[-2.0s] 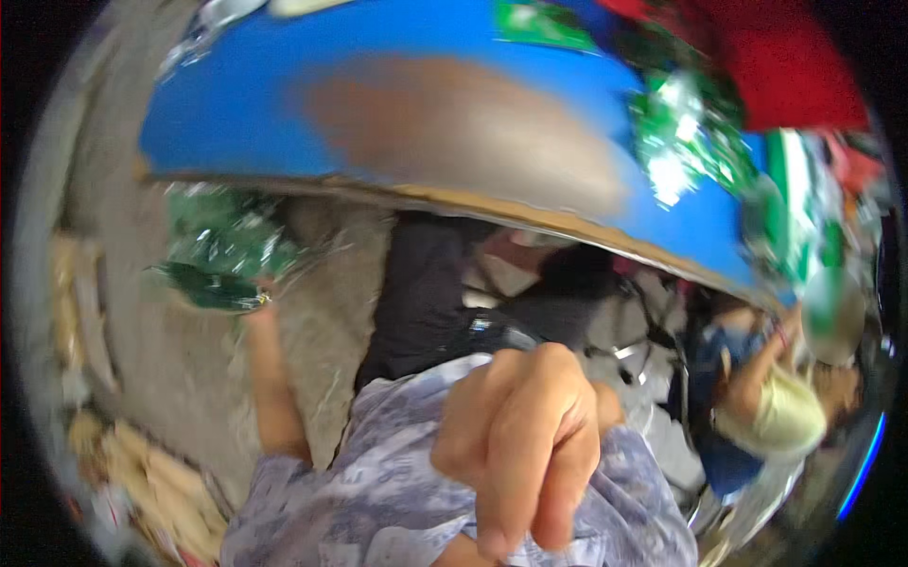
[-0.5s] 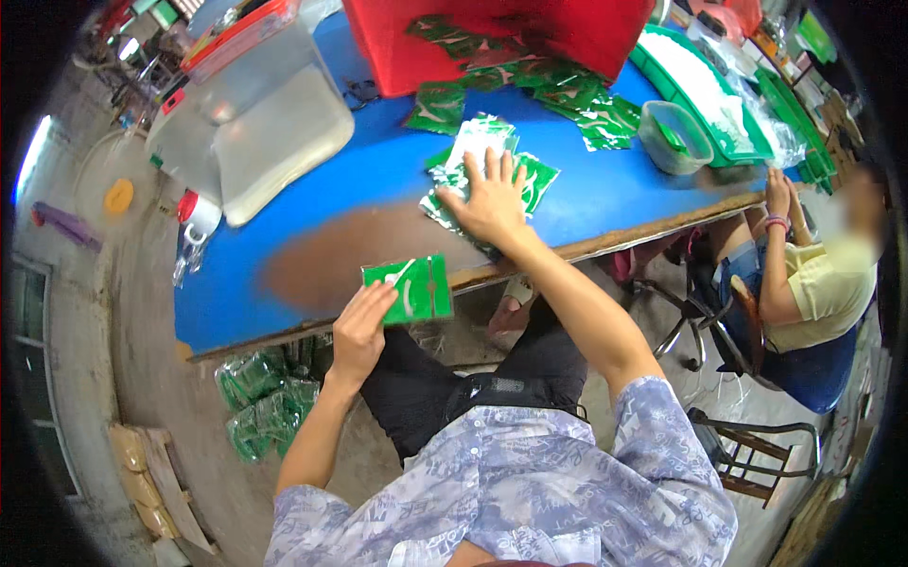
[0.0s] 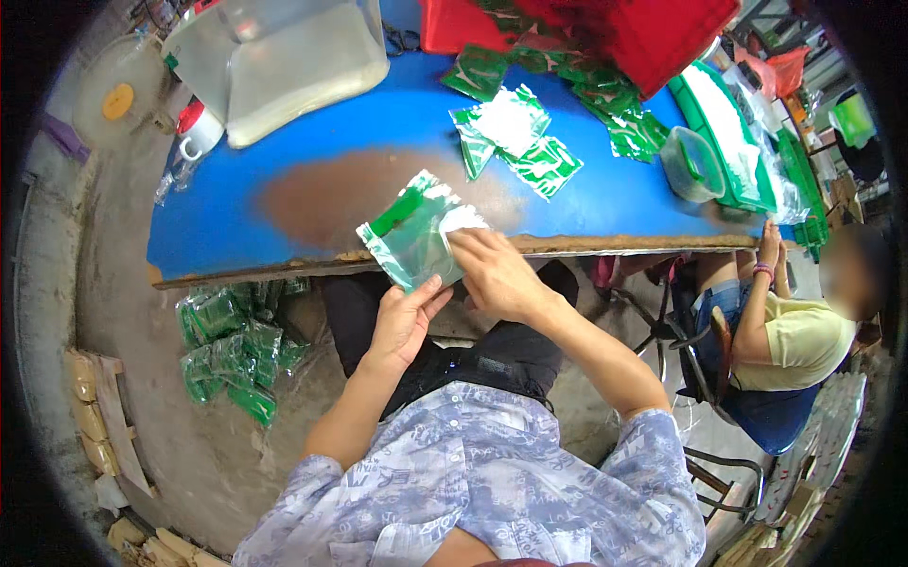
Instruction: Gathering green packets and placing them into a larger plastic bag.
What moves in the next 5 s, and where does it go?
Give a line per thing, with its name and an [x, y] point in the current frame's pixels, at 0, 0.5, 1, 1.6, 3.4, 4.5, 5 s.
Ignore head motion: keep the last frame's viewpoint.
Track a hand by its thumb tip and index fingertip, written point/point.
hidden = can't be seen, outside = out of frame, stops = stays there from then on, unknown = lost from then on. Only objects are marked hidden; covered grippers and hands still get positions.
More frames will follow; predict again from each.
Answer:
stack of green packets: [417, 235] [419, 253] [368, 242] [386, 252] [357, 262] [422, 175] [397, 176]
left hand: [431, 276]/[429, 261] [424, 283]/[424, 264] [394, 269]/[389, 260] [408, 268]/[394, 241] [361, 294]/[348, 267] [427, 203]/[402, 149] [408, 212]/[400, 189]
right hand: [469, 265]/[459, 233] [544, 138]/[539, 120] [517, 165]/[528, 161] [470, 207]/[466, 194] [406, 96]/[428, 67] [433, 207]/[443, 155] [447, 202]/[455, 150]

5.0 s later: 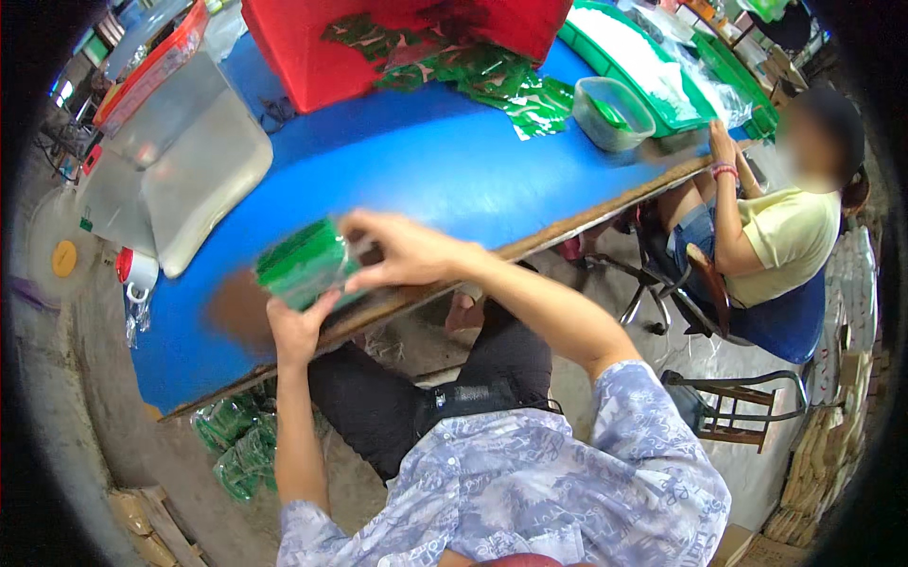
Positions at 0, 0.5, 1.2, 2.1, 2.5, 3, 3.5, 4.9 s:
stack of green packets: [306, 264] [306, 284] [315, 279] [318, 266] [306, 267] [273, 276] [274, 285] [296, 337]
bunch of loose green packets: [514, 92] [517, 98] [497, 95] [484, 99] [454, 52] [389, 179] [361, 180] [416, 190]
left hand: [331, 292]/[317, 272] [332, 302]/[316, 290] [337, 297]/[327, 290] [342, 288]/[326, 275] [335, 285]/[320, 274] [305, 283]/[289, 274] [298, 294]/[284, 286] [322, 328]/[289, 333]
right hand: [360, 272]/[350, 216] [513, 69]/[559, 83] [509, 45]/[555, 79] [480, 79]/[494, 63] [459, 59]/[447, 16] [356, 158]/[343, 113] [339, 153]/[387, 135] [348, 63]/[356, 38]

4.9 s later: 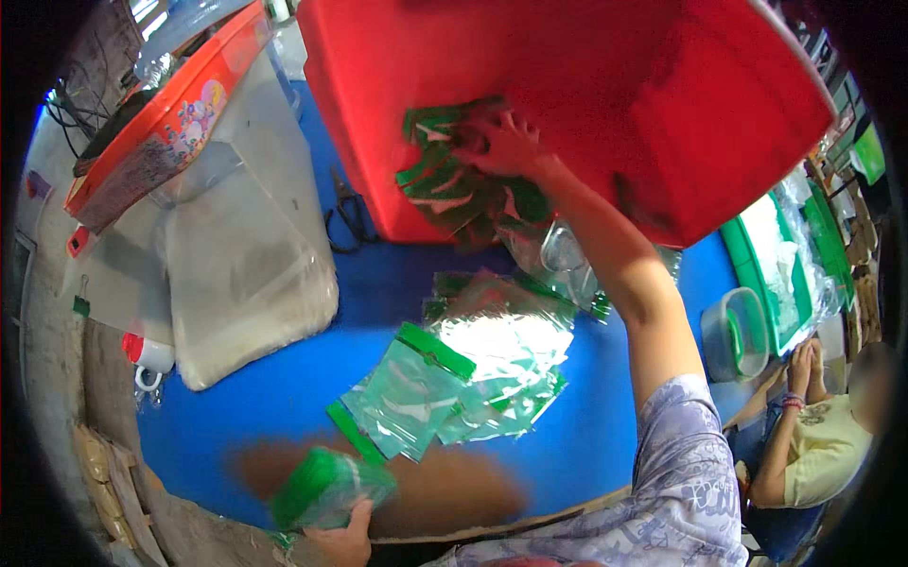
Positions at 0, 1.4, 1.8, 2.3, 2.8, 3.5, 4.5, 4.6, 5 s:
stack of green packets: [332, 490] [332, 507] [322, 519] [334, 511] [351, 513] [331, 521] [342, 525] [341, 528] [368, 521]
left hand: [363, 494]/[324, 478] [341, 539]/[332, 509] [338, 536]/[329, 508] [344, 541]/[335, 510] [364, 542]/[355, 510] [345, 551]/[334, 517] [353, 544]/[342, 512] [361, 545]/[351, 514] [375, 555]/[376, 522]
right hand: [461, 159]/[477, 121] [351, 459]/[345, 423] [356, 511]/[339, 491] [432, 473]/[458, 426] [402, 520]/[385, 503] [398, 488]/[407, 449] [390, 533]/[376, 510] [398, 541]/[383, 521] [433, 512]/[453, 467]

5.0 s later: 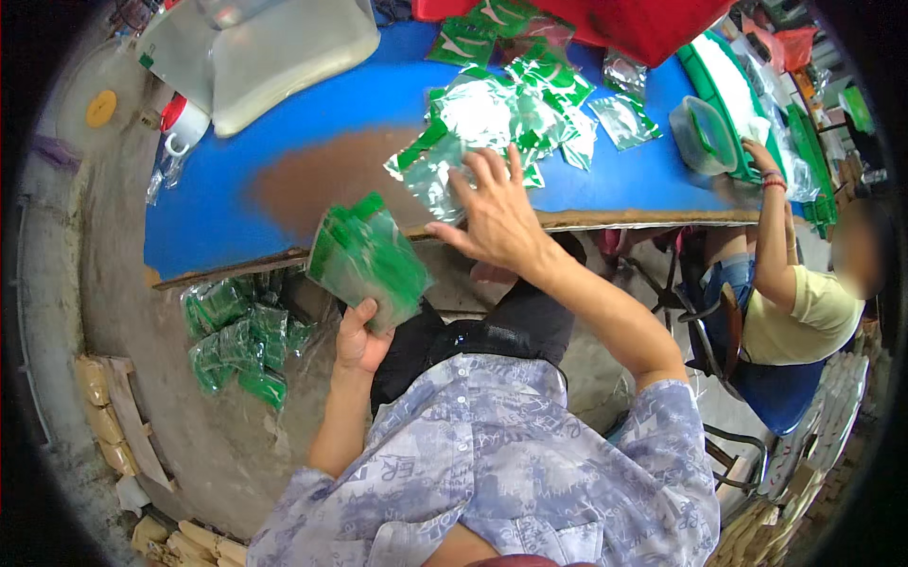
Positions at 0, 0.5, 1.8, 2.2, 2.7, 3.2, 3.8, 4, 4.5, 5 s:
stack of green packets: [367, 262] [351, 264] [353, 244] [331, 256] [339, 262] [351, 266] [344, 265] [343, 263] [355, 255] [369, 247]
left hand: [371, 302]/[374, 272] [352, 299]/[351, 268] [347, 294]/[349, 261] [333, 298]/[328, 268] [333, 310]/[335, 275] [342, 322]/[353, 285] [332, 320]/[340, 283] [336, 315]/[343, 280] [332, 313]/[342, 276] [352, 298]/[358, 262]
right hand: [438, 220]/[459, 170] [418, 184]/[436, 152] [410, 139]/[436, 122] [362, 207]/[384, 211] [389, 227]/[401, 217] [431, 212]/[453, 170] [422, 252]/[425, 214] [428, 245]/[420, 211] [453, 241]/[470, 197] [445, 254]/[435, 213]

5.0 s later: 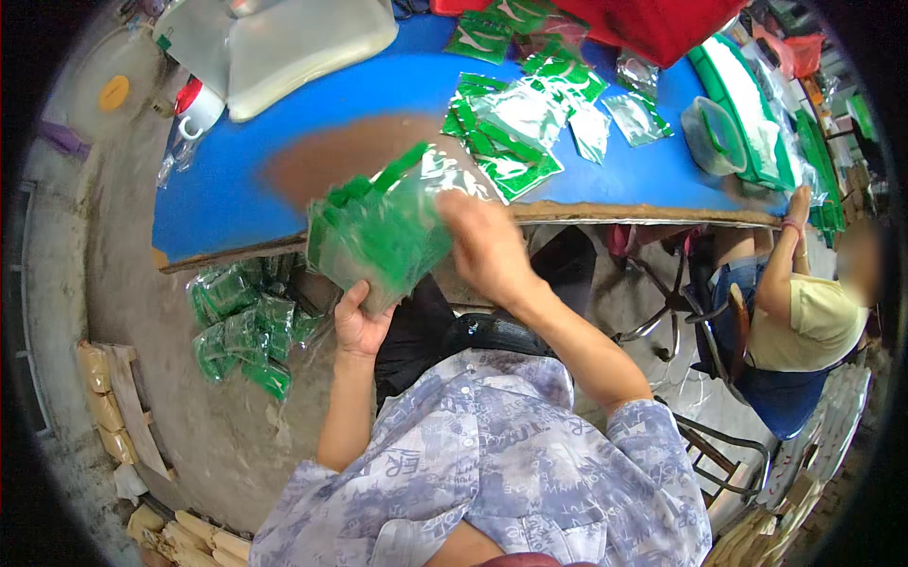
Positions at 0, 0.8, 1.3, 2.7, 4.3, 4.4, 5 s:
stack of green packets: [380, 235] [386, 245] [384, 245] [294, 284] [405, 148] [420, 145] [433, 136]
bunch of loose green packets: [506, 128] [506, 128] [482, 116] [509, 117] hidden hidden hidden
left hand: [361, 287]/[368, 252] [356, 303]/[372, 265] [361, 301]/[371, 265] [285, 307]/[302, 279] [429, 195]/[360, 101] [444, 189]/[381, 96] [432, 177]/[367, 113]
right hand: [457, 243]/[447, 202] [483, 213]/[480, 209] [510, 108]/[540, 81] [448, 140]/[452, 129] [419, 183]/[441, 112] [431, 182]/[447, 110] [460, 156]/[470, 118]

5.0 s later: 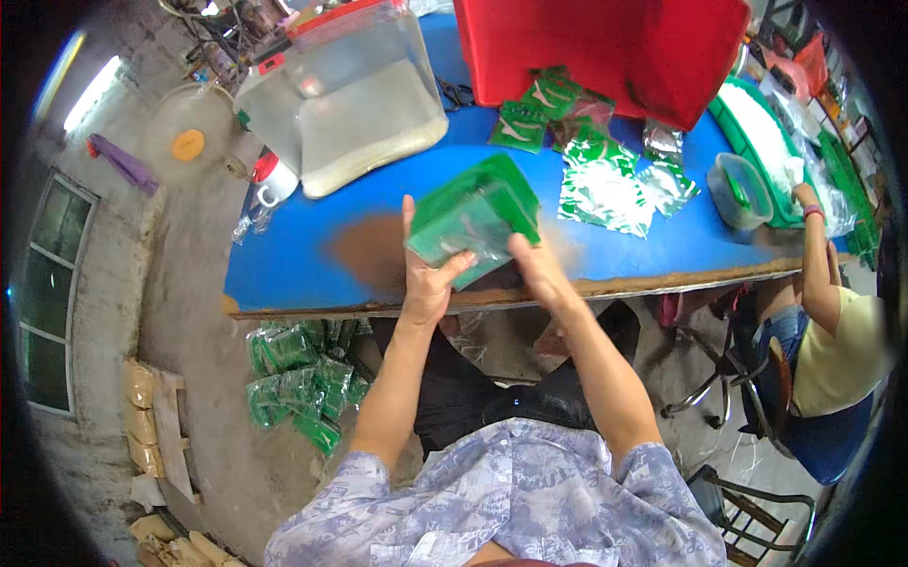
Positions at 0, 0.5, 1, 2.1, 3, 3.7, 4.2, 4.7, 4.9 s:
stack of green packets: [474, 220] [483, 232] [462, 240] [524, 259] [543, 245] [546, 233] [507, 278] [542, 288] [512, 248]
large clear plastic bag: hidden hidden hidden hidden [362, 152] [401, 201] [418, 242] [502, 279] [506, 251]
left hand: [473, 256]/[417, 199] [484, 275]/[422, 193] [479, 272]/[457, 212] [461, 197]/[454, 179] [388, 168]/[377, 175] [413, 216]/[407, 214] [466, 216]/[458, 219] [567, 265]/[557, 263] [589, 322]/[579, 313]
right hand: [495, 238]/[507, 202] [493, 237]/[509, 197] [472, 272]/[472, 169] [533, 241]/[526, 218] [582, 223]/[558, 221] [584, 215]/[556, 208] [509, 243]/[506, 239] [529, 247]/[526, 241] [523, 232]/[517, 220]

